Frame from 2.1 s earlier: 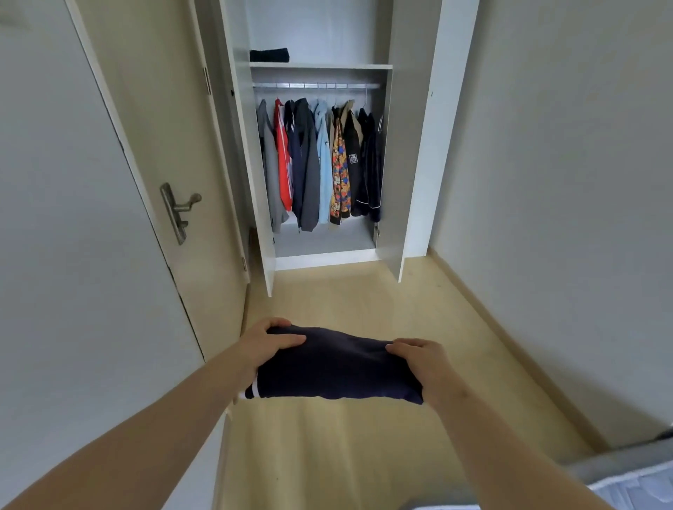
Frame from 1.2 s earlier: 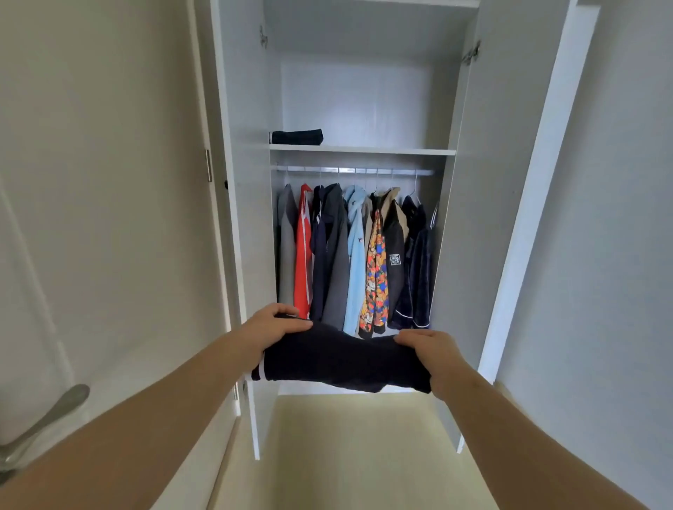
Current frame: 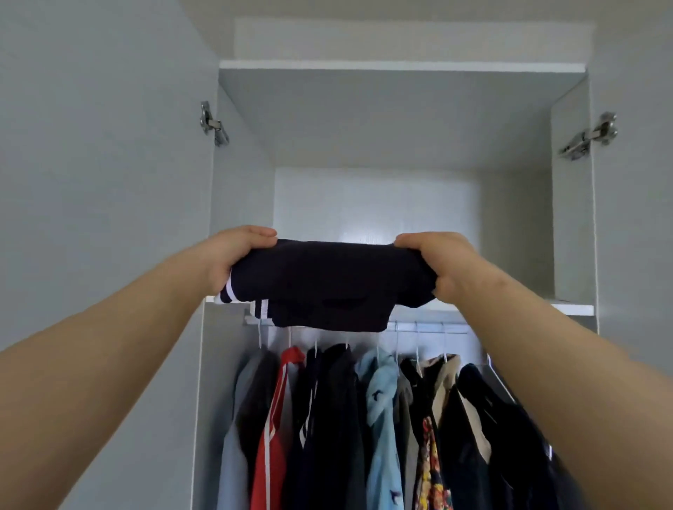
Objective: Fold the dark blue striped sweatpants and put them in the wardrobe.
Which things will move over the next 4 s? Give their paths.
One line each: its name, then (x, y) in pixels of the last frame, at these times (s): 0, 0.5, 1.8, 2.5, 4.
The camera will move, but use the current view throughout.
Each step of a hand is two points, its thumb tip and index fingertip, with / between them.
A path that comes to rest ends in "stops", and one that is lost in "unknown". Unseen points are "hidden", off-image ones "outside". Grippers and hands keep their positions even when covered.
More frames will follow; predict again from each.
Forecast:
dark blue striped sweatpants: (331, 281) (312, 246) (306, 228) (284, 265) (284, 268)
left hand: (277, 242)/(280, 236) (276, 207)/(280, 203) (279, 205)/(282, 202) (252, 256)/(252, 260) (265, 251)/(270, 256)
right hand: (389, 247)/(394, 246) (355, 212)/(359, 210) (336, 209)/(335, 203) (330, 251)/(333, 255) (306, 240)/(309, 231)

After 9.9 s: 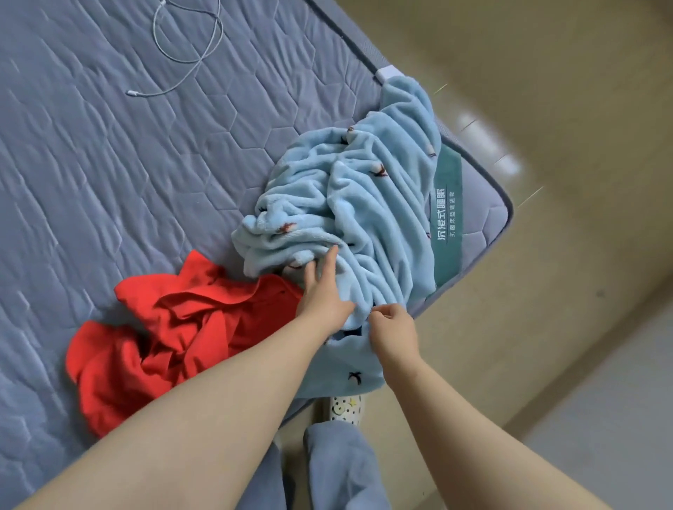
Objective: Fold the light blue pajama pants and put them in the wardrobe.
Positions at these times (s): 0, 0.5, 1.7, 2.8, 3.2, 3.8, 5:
left hand: (352, 297)/(334, 246) (289, 233)/(305, 218) unknown
right hand: (375, 318)/(368, 316) (319, 293)/(324, 251) unknown

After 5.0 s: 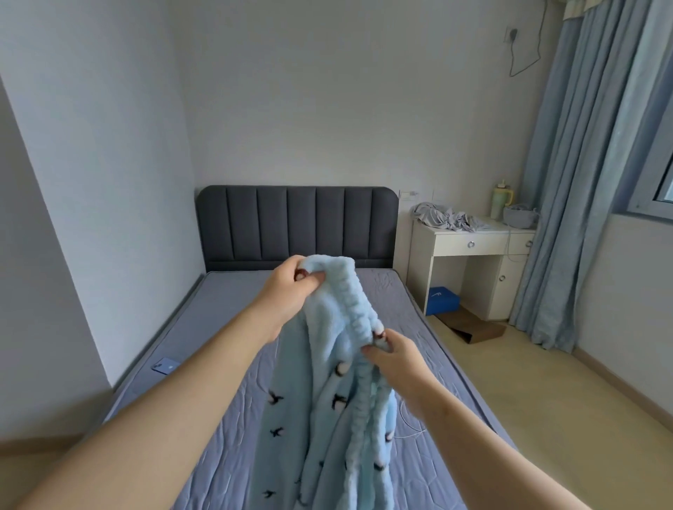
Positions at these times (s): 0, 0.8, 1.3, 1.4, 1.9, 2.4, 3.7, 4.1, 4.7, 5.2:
light blue pajama pants: (328, 389) (333, 364) (319, 373) (314, 374) (321, 370) (317, 257) (314, 354) (320, 367) (317, 365) (297, 356)
left hand: (323, 269)/(323, 269) (320, 263)/(327, 249) (257, 288)/(256, 291) (242, 283)/(247, 281) (307, 286)/(286, 290) (258, 105)/(269, 101) (260, 269)/(248, 258) (308, 270)/(294, 263) (336, 303)/(330, 249) (284, 270)/(272, 227)
right hand: (362, 348)/(362, 351) (349, 347)/(357, 324) (386, 283)/(388, 292) (390, 275)/(391, 277) (390, 261)/(395, 270) (393, 118)/(395, 120) (352, 261)/(366, 275) (334, 281)/(334, 287) (341, 279)/(328, 273) (340, 273)/(334, 241)

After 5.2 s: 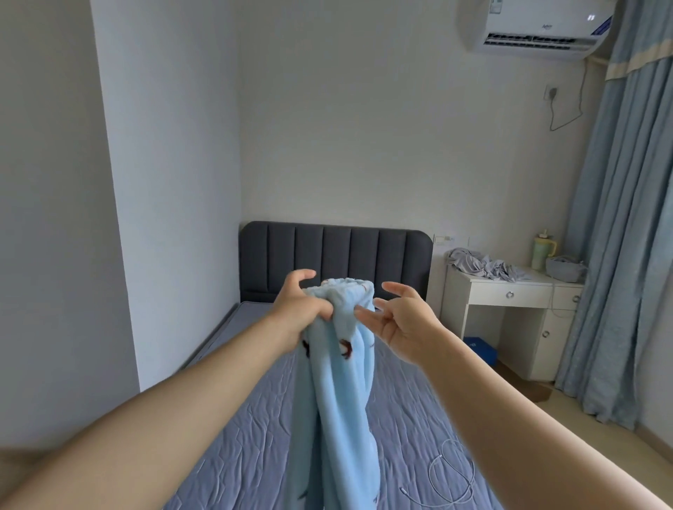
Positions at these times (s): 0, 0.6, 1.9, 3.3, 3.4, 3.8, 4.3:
light blue pajama pants: (334, 400) (330, 385) (326, 262) (318, 297) (323, 339) outside outside
left hand: (328, 314)/(319, 271) (282, 283)/(294, 262) (239, 47)/(252, 66) (268, 205)/(264, 210) (269, 245)/(264, 253) (264, 448)/(260, 458) outside
right hand: (380, 321)/(375, 289) (357, 307)/(358, 296) (374, 85)/(366, 98) (374, 237)/(368, 220) (379, 272)/(373, 259) (402, 499)/(395, 487) outside

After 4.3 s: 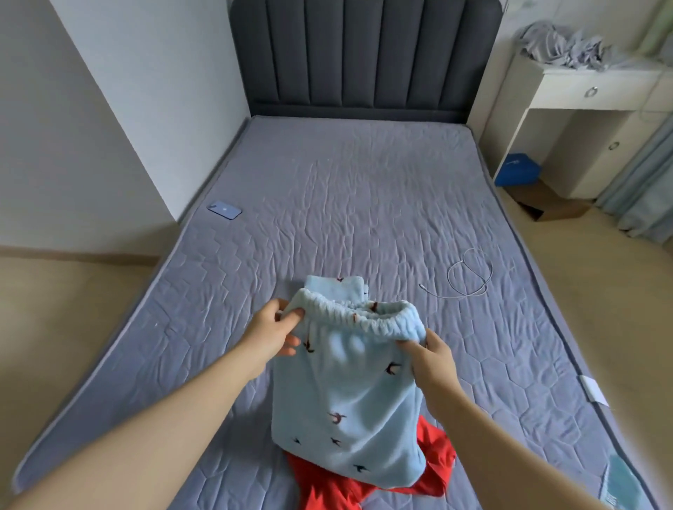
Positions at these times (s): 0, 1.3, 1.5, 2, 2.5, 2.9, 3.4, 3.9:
light blue pajama pants: (349, 391) (334, 337) (333, 335) (333, 358) (335, 402) (341, 360) stops
left hand: (298, 306)/(295, 313) (306, 414)/(322, 384) (303, 405)/(320, 384) (303, 408)/(305, 412) (297, 422)/(296, 422) (302, 312)/(305, 311) (328, 362)/(317, 335) (315, 358)/(305, 350)
right hand: (403, 346)/(399, 338) (340, 424)/(345, 385) (352, 406)/(344, 388) (369, 413)/(361, 414) (368, 439)/(366, 438) (378, 328)/(381, 333) (358, 354)/(383, 341) (353, 362)/(375, 358)

